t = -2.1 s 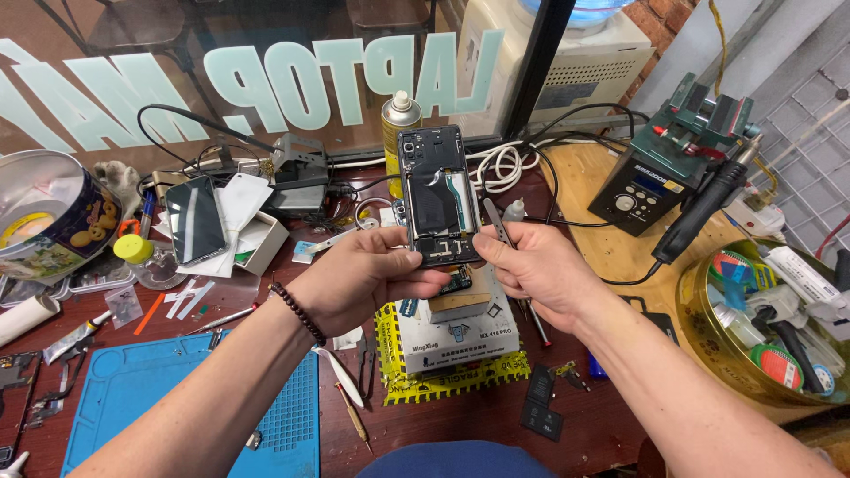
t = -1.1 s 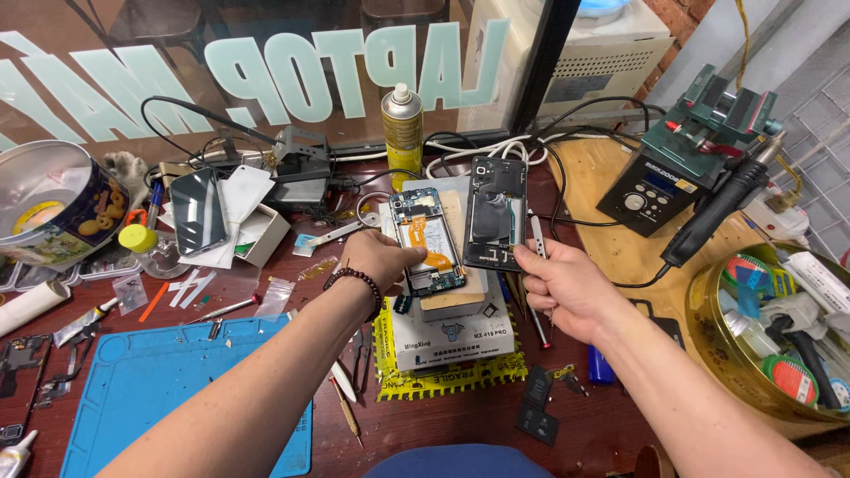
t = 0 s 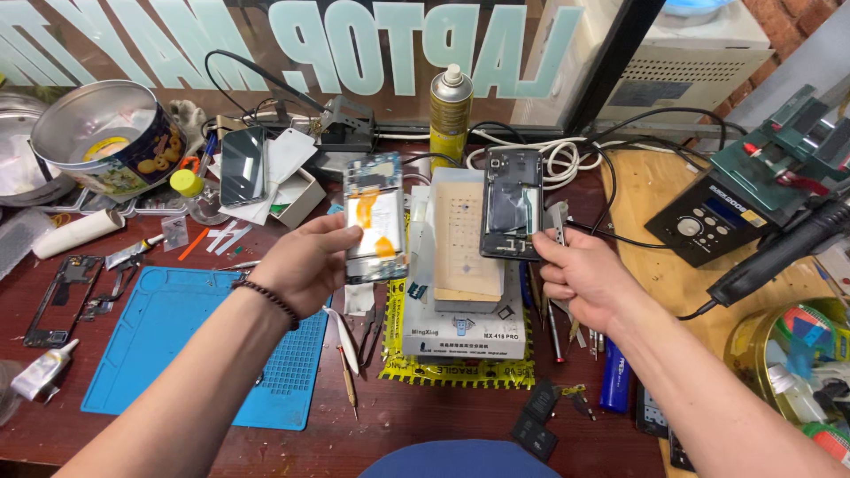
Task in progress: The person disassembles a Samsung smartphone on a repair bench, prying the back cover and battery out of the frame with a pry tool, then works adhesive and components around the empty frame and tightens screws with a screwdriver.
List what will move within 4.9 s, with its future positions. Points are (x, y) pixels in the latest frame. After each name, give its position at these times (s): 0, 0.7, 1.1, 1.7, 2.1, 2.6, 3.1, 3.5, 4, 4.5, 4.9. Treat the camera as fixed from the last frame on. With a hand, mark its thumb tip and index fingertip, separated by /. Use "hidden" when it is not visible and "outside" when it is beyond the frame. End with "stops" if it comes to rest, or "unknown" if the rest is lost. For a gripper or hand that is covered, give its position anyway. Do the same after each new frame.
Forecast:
black phone frame with camera cutout: (511, 203) (485, 218) (457, 206) (457, 206) (457, 206) (463, 224) (462, 222) (464, 223) (457, 221) stops
opened phone with orange flex cable: (375, 218) (175, 332) (184, 342) (148, 342) stops
metal tweezers: (559, 231) (545, 205) (448, 200) (388, 246) (376, 293) hidden hidden hidden hidden hidden hidden
brass precision screwdriver: (575, 327) (575, 327) (575, 327) (575, 327) hidden hidden hidden (597, 281) (574, 279) (561, 243) (540, 223)
left hand: (353, 230)/(359, 220) (166, 343)/(163, 329) (171, 350)/(151, 337) (390, 235)/(394, 246) (385, 276)/(373, 276) (447, 266)/(439, 251) (464, 269)/(434, 251) (454, 266)/(427, 247) (444, 264)/(415, 242) (439, 266)/(412, 240) (443, 272)/(404, 241)
right hand: (533, 236)/(539, 242) (510, 219)/(527, 223) (438, 200)/(429, 203) (427, 261)/(436, 245) (525, 255)/(522, 251) (484, 263)/(495, 258) (484, 266)/(496, 260) (566, 313)/(584, 334) (559, 289)/(563, 288) (539, 255)/(549, 239) (526, 228)/(564, 197)

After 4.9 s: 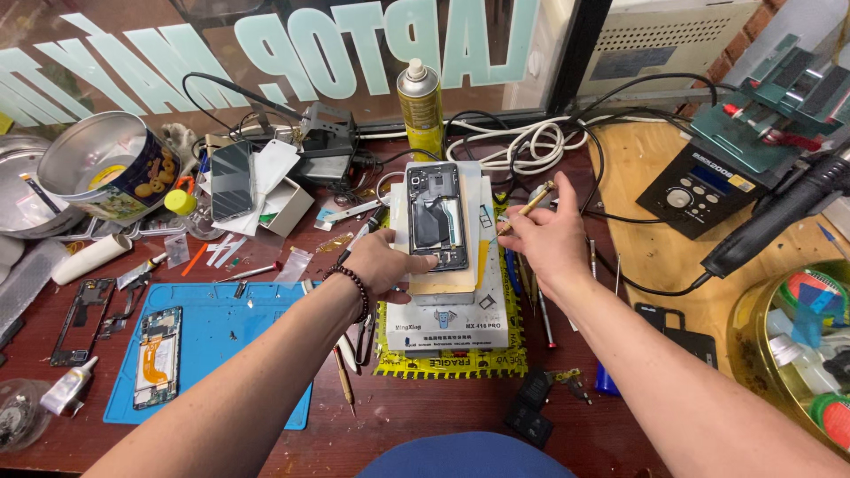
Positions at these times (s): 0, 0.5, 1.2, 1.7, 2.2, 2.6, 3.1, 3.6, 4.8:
brass precision screwdriver: (526, 208) (505, 209) (514, 192) (480, 194) (481, 199) (481, 197) (478, 195) (494, 194) (452, 201)
left hand: (435, 266)/(397, 238) (436, 268)/(411, 245) (438, 256)/(418, 244) (457, 248)/(443, 248) (457, 249)/(446, 252) (457, 250)/(444, 253) (457, 250)/(443, 255) (444, 252)/(442, 248) (439, 257)/(410, 242)
right hand: (516, 215)/(554, 178) (493, 222)/(520, 179) (506, 194)/(543, 155) (472, 198)/(505, 152) (475, 202)/(508, 154) (472, 203)/(506, 151) (467, 205)/(500, 148) (484, 201)/(517, 140) (449, 220)/(462, 157)

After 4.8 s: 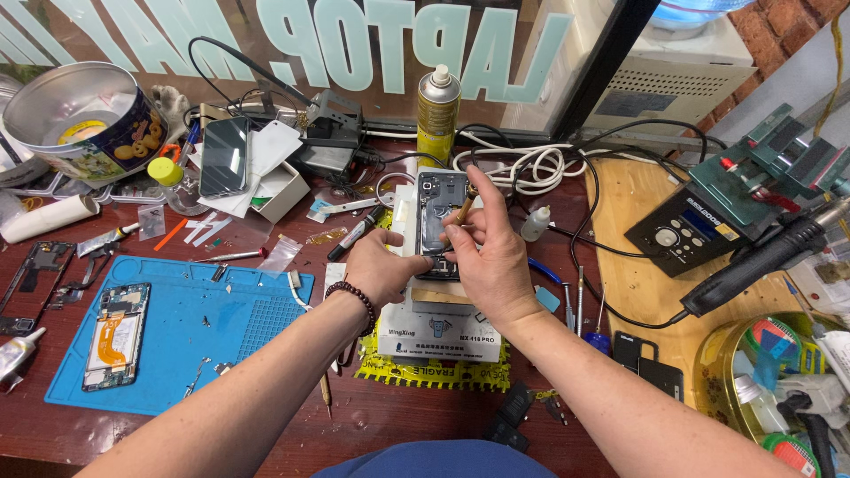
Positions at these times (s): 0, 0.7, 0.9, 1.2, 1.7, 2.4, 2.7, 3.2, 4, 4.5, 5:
black phone frame with camera cutout: (440, 222) (442, 223) (445, 221) (455, 225) (469, 221) (452, 219) (445, 217) (445, 219) (438, 223) (445, 218) (445, 218)
brass precision screwdriver: (462, 212) (451, 210) (460, 214) (472, 216) (489, 211) (463, 204) (449, 199) (550, 218) (505, 224) (513, 214) (484, 216)
left hand: (431, 264)/(401, 245) (435, 258)/(405, 237) (441, 257)/(412, 231) (457, 258)/(431, 228) (470, 258)/(443, 220) (453, 252)/(427, 214) (448, 251)/(423, 218) (429, 254)/(404, 222) (417, 259)/(387, 226) (428, 256)/(421, 247) (443, 253)/(435, 251)
right hand: (450, 230)/(471, 169) (445, 220)/(444, 183) (451, 225)/(458, 197) (456, 222)/(464, 211) (475, 225)/(489, 206) (464, 221)/(456, 200) (442, 225)/(453, 192) (540, 216)/(581, 189) (487, 231)/(516, 198) (507, 211)/(541, 184) (473, 215)/(511, 181)

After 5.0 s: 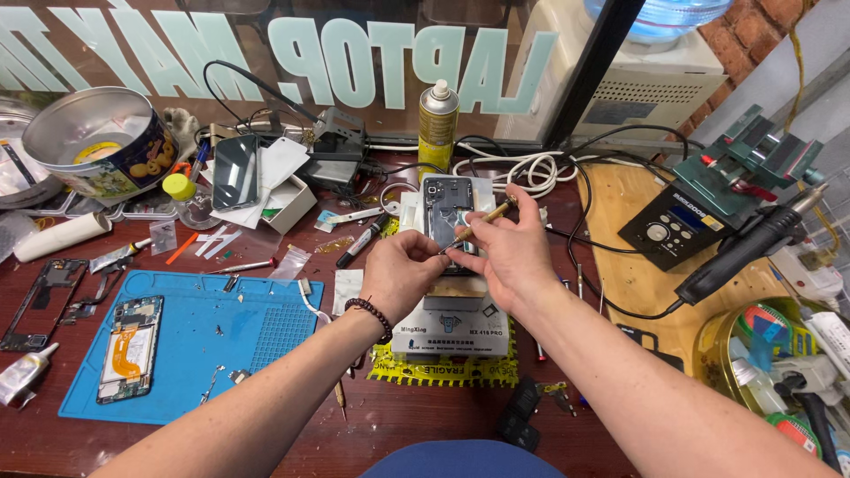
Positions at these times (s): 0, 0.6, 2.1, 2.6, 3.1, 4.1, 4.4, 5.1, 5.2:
brass precision screwdriver: (483, 220) (485, 221) (486, 221) (486, 221) (482, 215) (479, 218) (471, 214) (461, 217) (461, 218)
left hand: (446, 257)/(438, 256) (447, 259)/(440, 262) (448, 258)/(441, 261) (450, 259)/(441, 262) (448, 260)/(441, 262) (443, 264)/(406, 228) (446, 263)/(410, 225) stops
right hand: (474, 219)/(508, 187) (478, 221)/(510, 185) (482, 217)/(513, 181) (481, 219)/(510, 180) (474, 218)/(497, 170) (469, 229)/(481, 178) (459, 231)/(465, 186) (459, 230)/(462, 213) (462, 231)/(455, 214)

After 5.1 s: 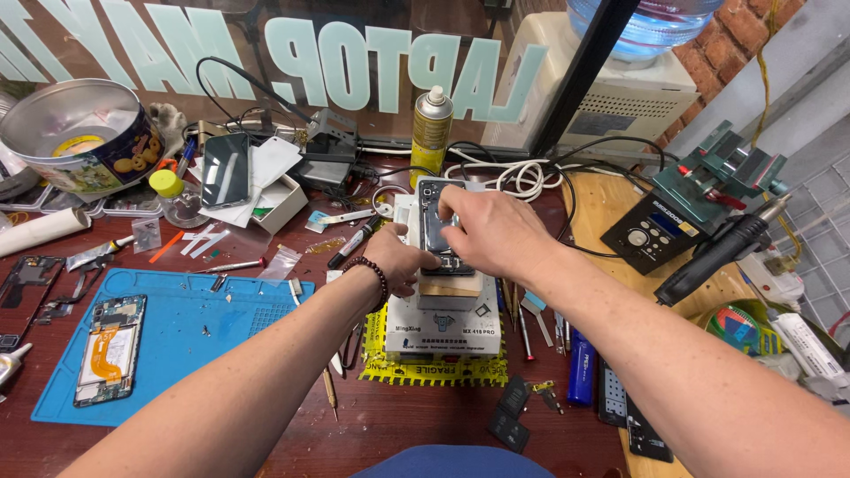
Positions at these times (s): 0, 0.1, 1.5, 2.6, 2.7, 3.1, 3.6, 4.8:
brass precision screwdriver: (453, 220) (453, 221) (450, 214) (498, 240) (497, 241) (512, 235) (486, 225) (490, 220)
left hand: (438, 264)/(406, 231) (435, 264)/(404, 230) (433, 262)/(402, 230) (420, 267)/(384, 234) (419, 267)/(383, 234) (417, 266)/(380, 227) (441, 257)/(433, 239) (445, 256)/(438, 250)
right hand: (450, 232)/(453, 216) (453, 233)/(447, 217) (450, 236)/(443, 197) (484, 245)/(511, 219) (484, 246)/(512, 220) (502, 236)/(533, 210) (479, 216)/(507, 196) (482, 216)/(515, 183)

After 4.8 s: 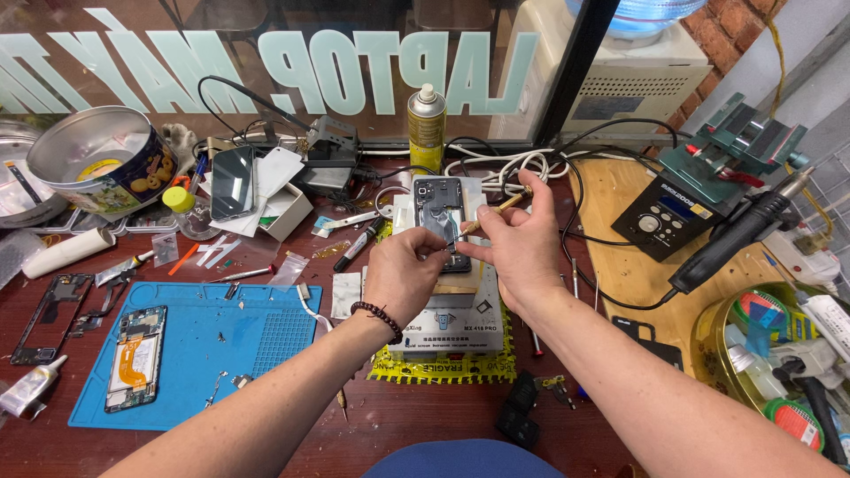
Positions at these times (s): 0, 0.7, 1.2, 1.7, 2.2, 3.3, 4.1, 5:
brass precision screwdriver: (491, 214) (491, 214) (489, 216) (492, 214) (484, 214) (458, 214) (460, 213) (490, 206)
left hand: (448, 253)/(441, 248) (450, 251)/(439, 252) (451, 249)/(439, 252) (458, 257)/(439, 248) (443, 263)/(397, 228) stops
right hand: (482, 210)/(516, 174) (479, 211)/(513, 175) (481, 212)/(512, 177) (484, 211)/(515, 174) (472, 226)/(486, 173) (454, 222)/(436, 188) (458, 225)/(445, 191) (485, 210)/(498, 167)

